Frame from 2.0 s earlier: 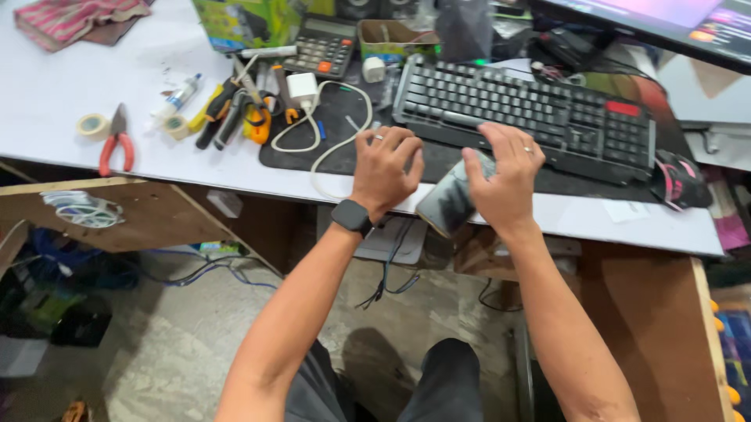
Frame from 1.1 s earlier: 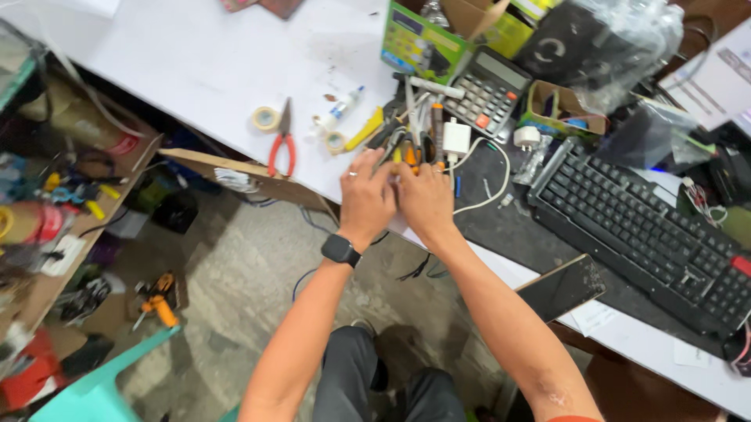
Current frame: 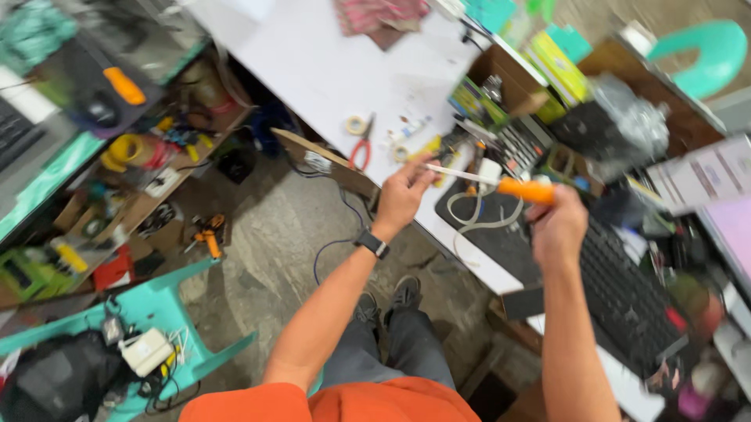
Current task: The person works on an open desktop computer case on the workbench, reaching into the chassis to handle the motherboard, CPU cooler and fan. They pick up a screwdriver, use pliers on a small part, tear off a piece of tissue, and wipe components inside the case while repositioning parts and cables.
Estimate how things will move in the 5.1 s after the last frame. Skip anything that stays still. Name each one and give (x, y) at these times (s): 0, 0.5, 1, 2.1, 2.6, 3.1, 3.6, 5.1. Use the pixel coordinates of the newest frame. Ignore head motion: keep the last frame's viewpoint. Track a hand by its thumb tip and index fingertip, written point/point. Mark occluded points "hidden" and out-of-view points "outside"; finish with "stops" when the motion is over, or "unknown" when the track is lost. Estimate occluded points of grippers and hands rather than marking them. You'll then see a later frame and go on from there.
orange-handled screwdriver: (502, 185) (402, 168) (377, 113) (379, 106) stops
orange-handled screwdriver: (110, 73) (110, 73) (110, 73) (110, 73) (110, 65) (130, 78) (95, 53) outside
left hand: (430, 175)/(431, 158) (354, 163)/(341, 142) (259, 173)/(244, 160) (104, 87)/(105, 80) (50, 46)/(55, 37) outside outside outside
right hand: (560, 189)/(546, 190) (401, 182)/(399, 186) (375, 128)/(382, 109) (154, 103)/(149, 101) (138, 102)/(120, 91) (121, 97)/(119, 82) (79, 61)/(81, 44) outside

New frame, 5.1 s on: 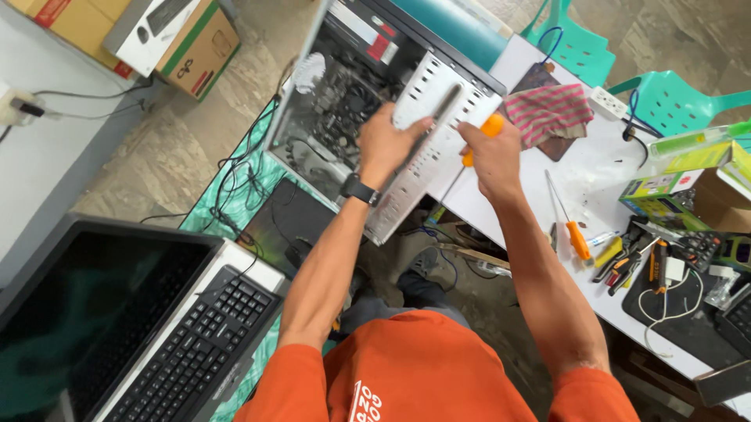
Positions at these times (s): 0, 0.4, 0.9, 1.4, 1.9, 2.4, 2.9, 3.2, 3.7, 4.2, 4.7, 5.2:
orange-handled screwdriver: (472, 157) (520, 191) (532, 199) (560, 176) (540, 173) (545, 155) (545, 142) stops
desktop computer case: (381, 117) (429, 136) (438, 144) (443, 141) (445, 145) (445, 144) (449, 140) (449, 138) (445, 133) stops
left hand: (431, 121)/(408, 113) (490, 154)/(465, 146) (496, 163)/(473, 154) (490, 166)/(471, 145) (444, 173)/(438, 158) (413, 135)/(412, 136) (390, 103)/(390, 84) (392, 104)/(393, 95) (393, 106)/(396, 94) (392, 105)/(394, 94) (390, 103)/(391, 90) (423, 130)/(424, 118)
right hand: (460, 125)/(463, 121) (519, 161)/(521, 160) (521, 173)/(519, 175) (563, 150)/(568, 143) (542, 150)/(556, 144) (563, 135)/(563, 133) (436, 135)/(430, 131) (445, 140)/(432, 123) (442, 136)/(426, 109) (440, 132)/(425, 112) (442, 134)/(440, 132) (453, 137)/(447, 128)

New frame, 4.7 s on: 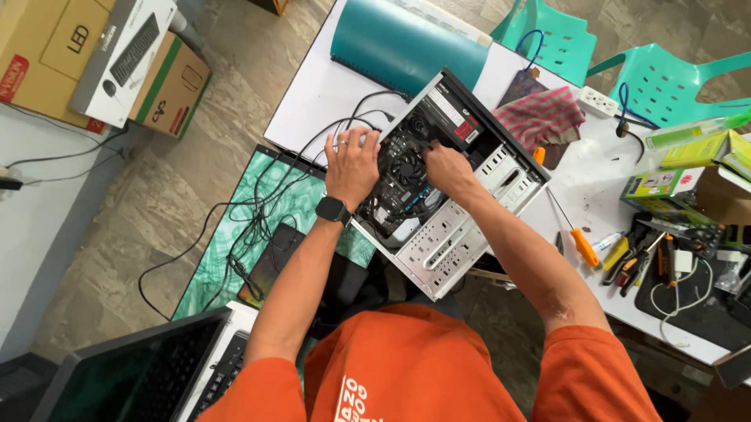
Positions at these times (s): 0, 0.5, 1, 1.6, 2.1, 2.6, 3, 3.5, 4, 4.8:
left hand: (377, 148)/(376, 135) (413, 166)/(413, 154) (401, 174)/(388, 141) (392, 173)/(386, 149) (393, 178)/(385, 149) (401, 173)/(400, 149) (382, 175)/(388, 171) (381, 169)/(386, 170) (381, 171)/(387, 168) (427, 165)/(406, 135)
right hand: (432, 160)/(430, 158) (446, 169)/(438, 161) (440, 166)/(436, 164) (438, 169)/(433, 156) (441, 172)/(427, 152) (410, 182)/(406, 158) (391, 178)/(387, 160) (390, 176)/(385, 159) (429, 165)/(420, 151) (442, 158)/(437, 157)

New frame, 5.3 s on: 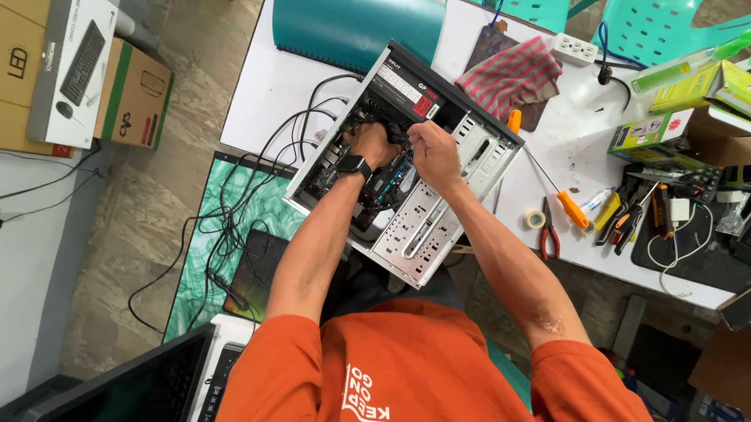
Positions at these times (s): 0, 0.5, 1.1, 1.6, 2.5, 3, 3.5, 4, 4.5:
left hand: (400, 151)/(383, 134) (392, 144)/(386, 132) (411, 149)/(400, 138) (406, 146)/(404, 143) (388, 177)/(365, 146) (351, 173)/(350, 174) (364, 177)/(359, 179) (361, 179)/(364, 180) (375, 174)/(352, 155)
right hand: (422, 135)/(410, 132) (450, 126)/(437, 115) (445, 127)/(434, 118) (442, 126)/(431, 120) (440, 131)/(430, 122) (439, 133)/(428, 123) stops

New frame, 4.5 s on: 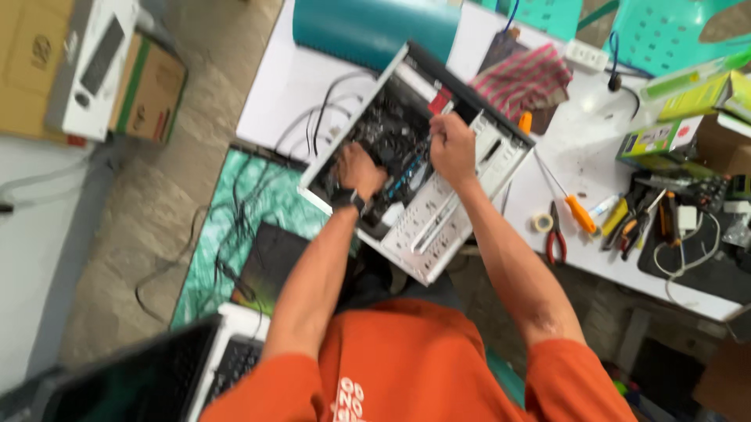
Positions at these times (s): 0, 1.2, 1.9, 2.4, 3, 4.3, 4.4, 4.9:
left hand: (379, 169)/(358, 148) (415, 146)/(402, 119) (379, 151)/(388, 138) (344, 149)/(342, 127) (345, 150)/(345, 128) (346, 153)/(348, 132) stops
right hand: (441, 130)/(433, 121) (441, 129)/(435, 121) (429, 137)/(422, 131) (387, 159)/(372, 148) (389, 174)/(375, 170) (412, 170)/(388, 158) (406, 162)/(388, 156) (392, 158)/(378, 153)

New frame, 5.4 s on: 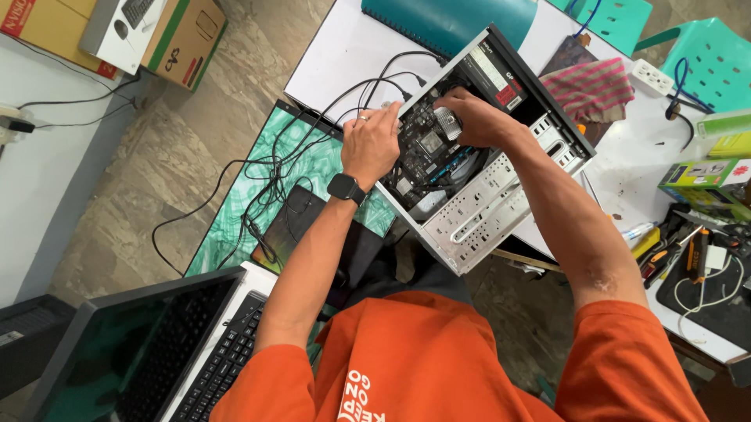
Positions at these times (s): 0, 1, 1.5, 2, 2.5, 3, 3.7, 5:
CPU cooler with fan and heatsink: (449, 122) (657, 121) (613, 224) (582, 241) (583, 216) (613, 250) (674, 311) hidden
left hand: (395, 123)/(398, 100) (448, 148)/(452, 147) (557, 194)/(563, 189) (544, 251)/(567, 214) (545, 223)/(558, 186) (581, 239)/(602, 208) outside outside
right hand: (463, 139)/(434, 106) (664, 154)/(684, 89) (620, 218)/(596, 203) (570, 234)/(546, 225) (614, 257)/(608, 251) (636, 300)/(635, 295) outside outside

